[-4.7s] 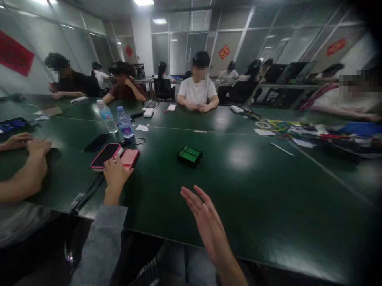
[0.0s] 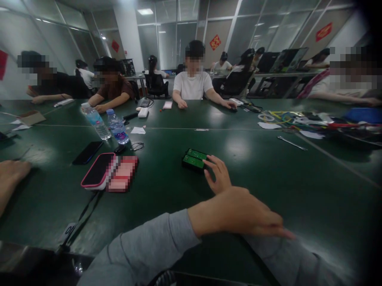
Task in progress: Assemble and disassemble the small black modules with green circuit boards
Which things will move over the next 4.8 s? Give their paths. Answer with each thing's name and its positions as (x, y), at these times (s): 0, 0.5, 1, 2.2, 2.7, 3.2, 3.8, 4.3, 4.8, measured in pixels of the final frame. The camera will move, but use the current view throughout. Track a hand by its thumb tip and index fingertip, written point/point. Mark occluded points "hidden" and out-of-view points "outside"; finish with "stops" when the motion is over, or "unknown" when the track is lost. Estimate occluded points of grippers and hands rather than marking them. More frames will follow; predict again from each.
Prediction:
black module with green circuit board: (197, 155) (193, 153) (189, 151) (197, 157) (197, 157) (197, 156) stops
black module with green circuit board: (193, 163) (190, 161) (185, 158) (194, 164) stops
right hand: (206, 171)/(203, 161) (169, 175)/(162, 167) (201, 164)/(203, 152) (198, 172)/(204, 152) stops

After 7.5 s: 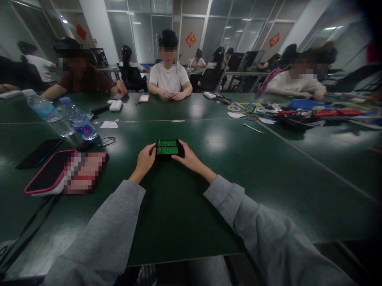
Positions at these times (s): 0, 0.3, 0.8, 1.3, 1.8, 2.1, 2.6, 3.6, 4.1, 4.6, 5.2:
black module with green circuit board: (168, 151) (168, 151) (168, 151) (169, 151) (168, 152) (168, 152) (166, 154) (167, 163) (169, 175) stops
left hand: (154, 149)/(156, 143) (154, 149)/(156, 143) (159, 147)/(160, 141) (162, 149)/(160, 142) (161, 149)/(160, 142) (161, 150)/(160, 142) (158, 148)/(156, 142) (160, 146)/(163, 151) (161, 147)/(163, 154) (161, 149)/(160, 141) (161, 151)/(163, 143)
right hand: (172, 157)/(177, 139) (173, 157)/(175, 141) (172, 157)/(174, 142) (172, 157)/(174, 142) (172, 158)/(178, 138) (173, 159)/(178, 138) (172, 164)/(175, 140) (177, 151)/(169, 148) (172, 157)/(168, 148) (170, 160)/(168, 148) (170, 160)/(168, 148)

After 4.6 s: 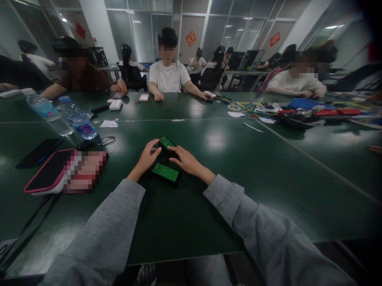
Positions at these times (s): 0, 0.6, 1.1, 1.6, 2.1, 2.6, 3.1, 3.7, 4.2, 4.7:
right hand: (170, 159)/(168, 147) (169, 160)/(168, 147) (170, 160)/(168, 147) (169, 160)/(168, 148) (170, 160)/(168, 148) (170, 160)/(168, 148) (170, 160)/(168, 147) (166, 152)/(170, 146) (167, 150)/(170, 145) (169, 149)/(169, 142)

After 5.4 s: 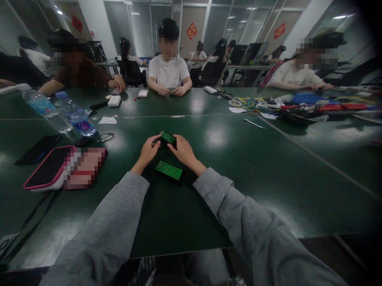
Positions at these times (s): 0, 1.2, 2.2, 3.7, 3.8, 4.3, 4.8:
black module with green circuit board: (167, 138) (165, 140) (163, 139) (163, 139) (163, 139) (160, 141) (160, 141)
left hand: (159, 142)/(161, 135) (159, 142)/(159, 136) (157, 143)/(157, 137) (156, 143)/(153, 134) stops
right hand: (169, 144)/(173, 136) (168, 147)/(169, 138) (165, 151)/(164, 140) (172, 149)/(165, 143) (172, 149)/(164, 143) (163, 154)/(161, 150) (164, 152)/(161, 140)

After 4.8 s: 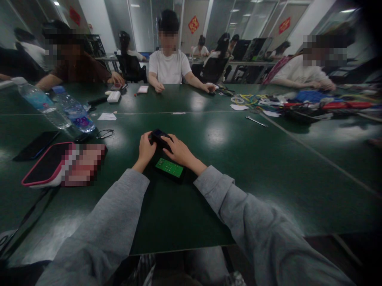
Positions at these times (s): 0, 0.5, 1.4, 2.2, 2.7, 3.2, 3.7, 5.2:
black module with green circuit board: (161, 138) (162, 137) (163, 140) (164, 140) (164, 139) (166, 137) (175, 133) (169, 135)
left hand: (154, 141)/(153, 133) (154, 138)/(154, 131) (154, 139)/(154, 132) (153, 139)/(156, 133) (153, 139)/(155, 131) (160, 140)/(160, 130) (161, 140)/(162, 133) (160, 141)/(163, 137)
right hand: (165, 149)/(162, 137) (169, 139)/(166, 132) (185, 127)/(179, 126) (186, 128)/(183, 127) (181, 126)/(177, 128) (163, 148)/(162, 133) (169, 141)/(173, 127) (168, 143)/(168, 129)

